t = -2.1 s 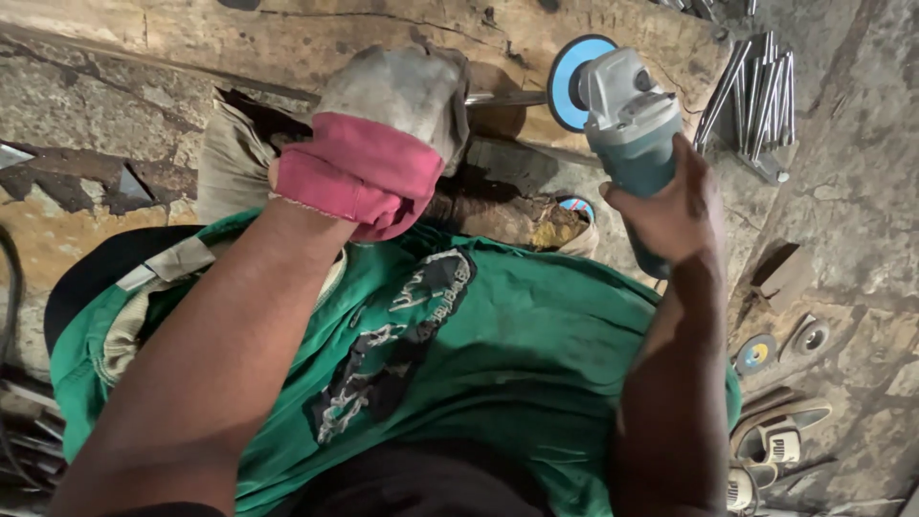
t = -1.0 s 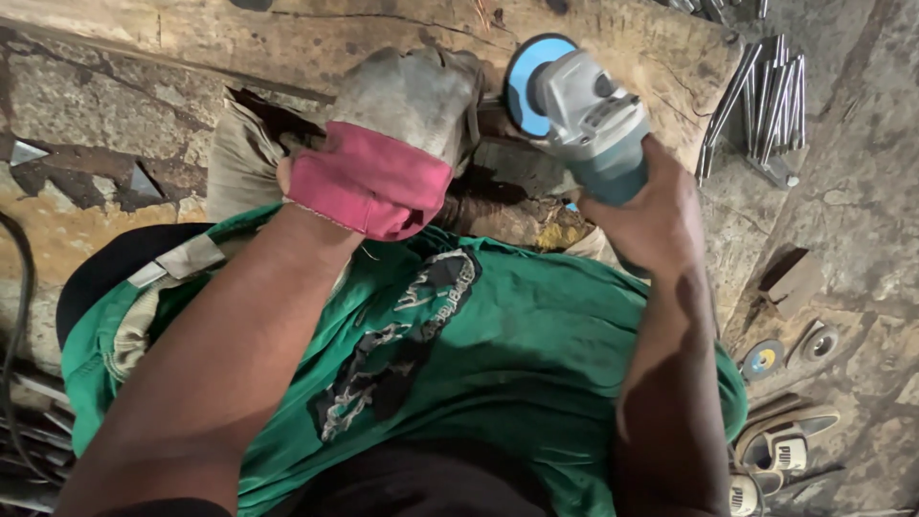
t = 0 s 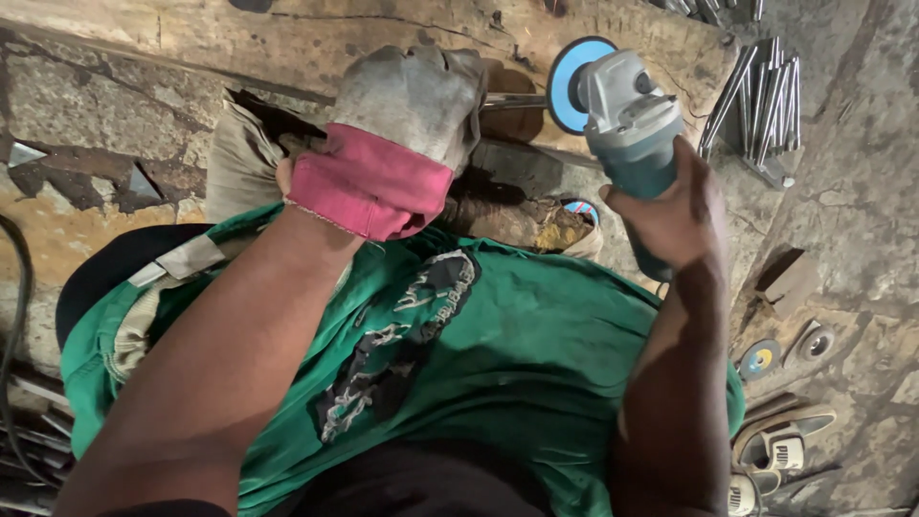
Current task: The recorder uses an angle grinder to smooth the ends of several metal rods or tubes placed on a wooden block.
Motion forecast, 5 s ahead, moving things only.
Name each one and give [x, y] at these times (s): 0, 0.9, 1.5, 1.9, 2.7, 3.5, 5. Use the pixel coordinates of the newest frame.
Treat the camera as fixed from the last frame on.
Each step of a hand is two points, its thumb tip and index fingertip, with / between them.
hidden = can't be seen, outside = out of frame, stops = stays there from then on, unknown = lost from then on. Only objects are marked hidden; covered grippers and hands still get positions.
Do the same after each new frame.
teal and silver angle grinder with blue disc: [633, 144] [653, 144] [590, 142] [640, 146] [611, 152] [649, 145] [641, 153]
left hand: [459, 100]/[452, 83] [451, 125]/[450, 109] [442, 100]/[449, 85] [448, 118]/[451, 85] [448, 107]/[445, 78] [450, 120]/[451, 98] [448, 121]/[448, 100]
right hand: [609, 197]/[660, 144] [623, 193]/[667, 143] [578, 202]/[621, 145] [610, 193]/[661, 145] [590, 205]/[637, 152] [621, 201]/[670, 150] [613, 201]/[690, 143]

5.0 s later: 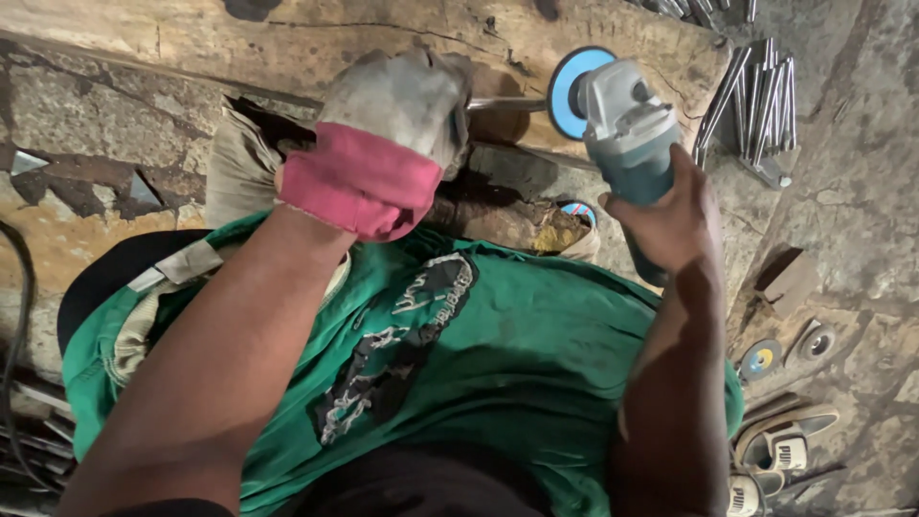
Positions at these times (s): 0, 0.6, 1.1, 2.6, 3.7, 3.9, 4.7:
teal and silver angle grinder with blue disc: [633, 151] [590, 146] [590, 151] [638, 129] [605, 137] [608, 134] [634, 141]
left hand: [439, 124]/[439, 103] [445, 120]/[438, 114] [437, 131]/[433, 118] [457, 121]/[436, 105] [455, 125]/[439, 92] stops
right hand: [607, 199]/[682, 140] [579, 202]/[615, 148] [577, 205]/[615, 150] [606, 185]/[654, 136] [581, 191]/[616, 139] [581, 188]/[618, 135] [605, 190]/[650, 147]

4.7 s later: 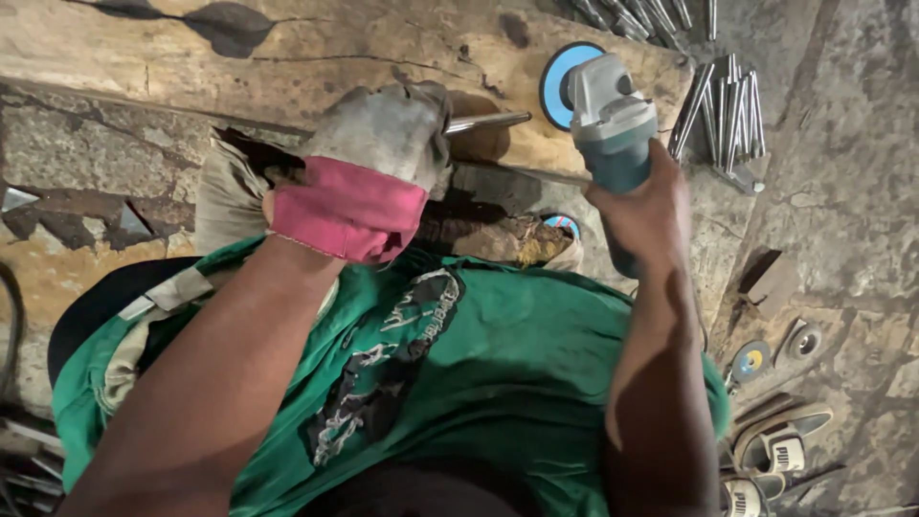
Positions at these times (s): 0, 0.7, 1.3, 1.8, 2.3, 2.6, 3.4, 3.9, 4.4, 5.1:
teal and silver angle grinder with blue disc: [615, 144] [565, 149] [566, 154] [596, 147] [600, 142] [627, 133] [602, 131] [579, 146] [607, 132] [555, 150]
shiny metal rod: [470, 124] [463, 125] [463, 126] [467, 123] [467, 121] [472, 115] [473, 112] [471, 119] [471, 117] [450, 123]
left hand: [434, 141]/[420, 129] [427, 130]/[431, 113] [422, 157]/[418, 140] [425, 150]/[422, 115] [423, 142]/[417, 123] [427, 135]/[414, 117] [369, 181]/[362, 172] [360, 197]/[354, 190] [350, 206]/[346, 202] [332, 229]/[329, 229]
right hand: [589, 191]/[630, 148] [551, 204]/[587, 154] [554, 205]/[585, 154] [572, 195]/[619, 142] [576, 191]/[628, 139] [598, 185]/[653, 132] [575, 180]/[635, 129] [560, 200]/[617, 143] [585, 179]/[641, 125] [547, 202]/[582, 157]

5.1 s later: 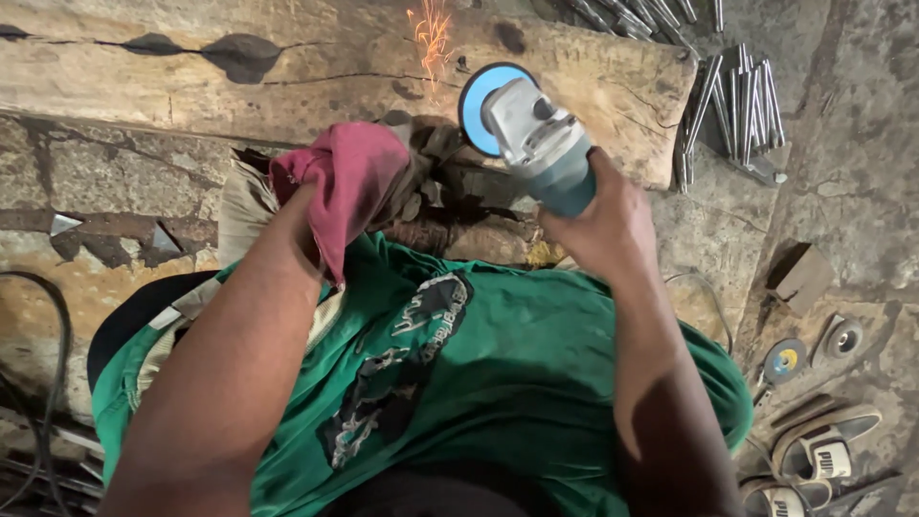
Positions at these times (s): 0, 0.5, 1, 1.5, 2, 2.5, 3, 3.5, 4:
teal and silver angle grinder with blue disc: [550, 159] [538, 155] [629, 122] [613, 112] [610, 112] [608, 117] [584, 118] [587, 101] [598, 94]
shiny metal rod: [458, 141] [466, 142] [473, 143] [481, 108] [461, 88] [476, 104] [501, 126] [522, 149] [535, 134]
left hand: [353, 251]/[350, 251] [351, 224]/[349, 226] [337, 230]/[336, 233] [417, 210]/[413, 203] [463, 206]/[496, 175] [467, 222]/[512, 194] [472, 249]/[514, 221] [480, 261]/[510, 249] [501, 234]/[526, 250]
right hand: [546, 211]/[579, 163] [515, 212]/[576, 160] [594, 155]/[641, 131] [579, 163]/[630, 112] [589, 166]/[634, 109] [591, 162]/[626, 115] [576, 171]/[621, 110] [567, 154]/[623, 107] [598, 120]/[687, 58]

